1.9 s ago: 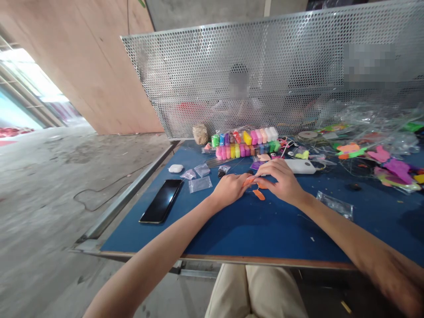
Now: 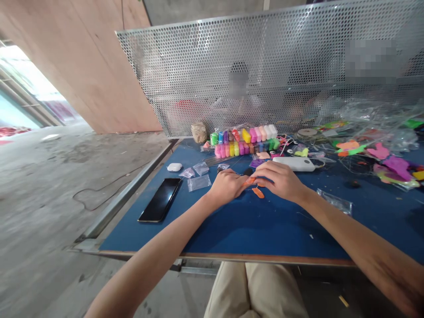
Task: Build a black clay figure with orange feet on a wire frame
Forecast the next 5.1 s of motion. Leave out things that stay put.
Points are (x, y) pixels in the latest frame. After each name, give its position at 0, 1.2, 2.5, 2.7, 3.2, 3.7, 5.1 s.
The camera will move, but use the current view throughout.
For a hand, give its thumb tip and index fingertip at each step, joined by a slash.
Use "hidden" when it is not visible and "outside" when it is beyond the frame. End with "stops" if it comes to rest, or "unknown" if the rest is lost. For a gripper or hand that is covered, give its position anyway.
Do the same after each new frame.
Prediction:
bag of orange clay: (249, 181) (240, 179) (243, 166) (248, 169) stops
left hand: (252, 184)/(245, 184) (244, 183)/(240, 187) (248, 184)/(250, 165) (249, 184)/(255, 168) stops
right hand: (257, 181)/(252, 180) (264, 180)/(259, 183) (261, 184)/(256, 186) (259, 188)/(256, 190) (258, 191)/(257, 193) (266, 191)/(259, 192) (268, 214)/(254, 194)

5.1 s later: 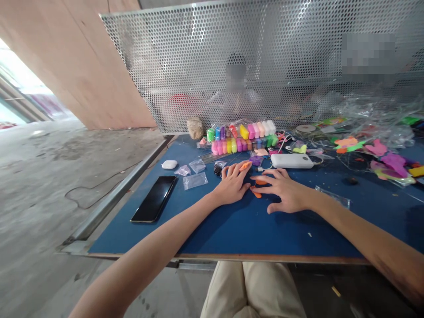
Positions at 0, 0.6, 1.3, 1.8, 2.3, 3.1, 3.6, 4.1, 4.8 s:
bag of orange clay: (244, 166) (245, 166) (244, 165) (254, 173) (256, 179) (227, 163) (197, 187) stops
left hand: (248, 184)/(253, 165) (249, 183)/(253, 165) (250, 185)/(252, 165) (252, 184)/(263, 182) (254, 188)/(261, 190) (235, 163)/(233, 163) (214, 169)/(209, 172) (256, 201)/(262, 192) (255, 212)/(265, 199)
right hand: (266, 213)/(251, 192) (266, 218)/(252, 191) (268, 210)/(254, 193) (272, 176)/(267, 165) (265, 183)/(259, 178) (301, 149)/(293, 152) (268, 186)/(267, 184) (268, 185)/(258, 183) (264, 190)/(262, 191)

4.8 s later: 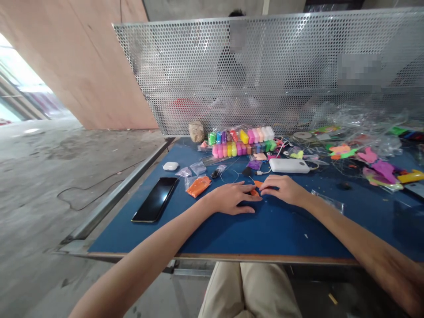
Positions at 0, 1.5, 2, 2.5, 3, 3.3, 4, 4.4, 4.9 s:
left hand: (254, 214)/(264, 202) (257, 227)/(262, 193) (256, 223)/(263, 195) (254, 224)/(259, 187) (257, 226)/(258, 192) (258, 228)/(257, 192) (265, 229)/(260, 191) (261, 225)/(261, 186) (260, 223)/(261, 191)
right hand: (263, 193)/(261, 194) (273, 196)/(260, 196) (272, 208)/(258, 203) (268, 200)/(256, 187) (260, 221)/(253, 192) (257, 224)/(253, 195) (263, 227)/(260, 202) (271, 212)/(259, 192) (270, 215)/(256, 199)

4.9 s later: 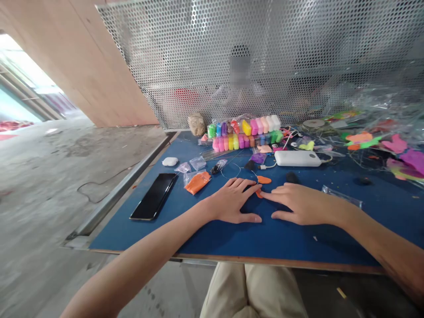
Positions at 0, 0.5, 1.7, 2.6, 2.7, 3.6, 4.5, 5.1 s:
left hand: (262, 224)/(264, 188) (256, 219)/(264, 197) (261, 220)/(263, 189) (256, 224)/(262, 201) (257, 222)/(264, 199) (257, 214)/(264, 194) (260, 218)/(268, 191) (261, 204)/(269, 181)
right hand: (274, 215)/(259, 196) (271, 225)/(259, 194) (270, 196)/(261, 171) (269, 199)/(274, 165) (270, 208)/(277, 171) (262, 228)/(262, 186) (280, 200)/(275, 182) (339, 218)/(323, 207)

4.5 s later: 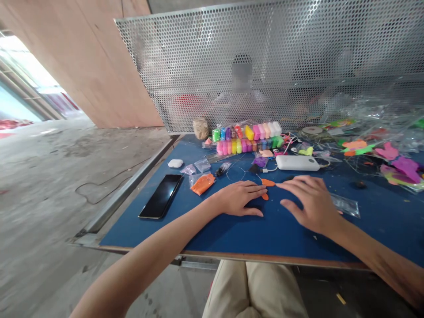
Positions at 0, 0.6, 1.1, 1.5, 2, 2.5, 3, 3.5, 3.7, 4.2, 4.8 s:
wire figure frame with orange feet: (254, 179) (258, 182) (254, 182) (251, 183) (245, 192) (247, 194) (254, 202) stops
black clay lump: (290, 179) (290, 179) (293, 182) (277, 146) (262, 163) (264, 177) (267, 176) (258, 183) (253, 183) (249, 180) (266, 171)
left hand: (263, 218)/(271, 193) (265, 204)/(272, 183) (253, 192)/(253, 185) (247, 185)/(247, 189) (238, 175)/(238, 172) (233, 177)/(228, 177) (247, 178)/(243, 179) (260, 186)/(267, 180) (264, 198)/(267, 181) (261, 184)/(258, 189) (260, 183)/(262, 188)
right hand: (282, 201)/(277, 184) (337, 219)/(322, 208) (299, 185)/(287, 184) (274, 151)/(275, 147) (260, 168)/(259, 159) (258, 179)/(262, 178) (262, 182)/(261, 178) (254, 184)/(247, 177) (251, 187)/(248, 167) (251, 200)/(247, 169) (261, 175)/(259, 169)

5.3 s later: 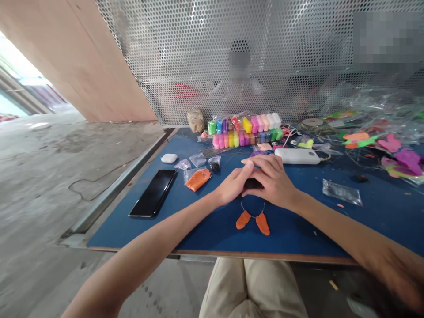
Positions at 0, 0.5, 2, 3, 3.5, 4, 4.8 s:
black clay lump: (251, 184) hidden (250, 183) (240, 167) (225, 156) (242, 168) (241, 169)
small strip of black clay: hidden hidden hidden hidden (268, 160) (260, 172) (259, 170)
left hand: (253, 161)/(265, 180) (247, 158)/(240, 192) (259, 193)/(258, 198) (254, 167)/(256, 170) (227, 145)/(229, 154) (244, 155)/(255, 162) (256, 171)/(254, 176)
right hand: (243, 192)/(243, 175) (254, 172)/(254, 163) (256, 189)/(245, 173) (262, 169)/(256, 159) (267, 162)/(259, 161) (256, 176)/(256, 171) (258, 176)/(260, 174)

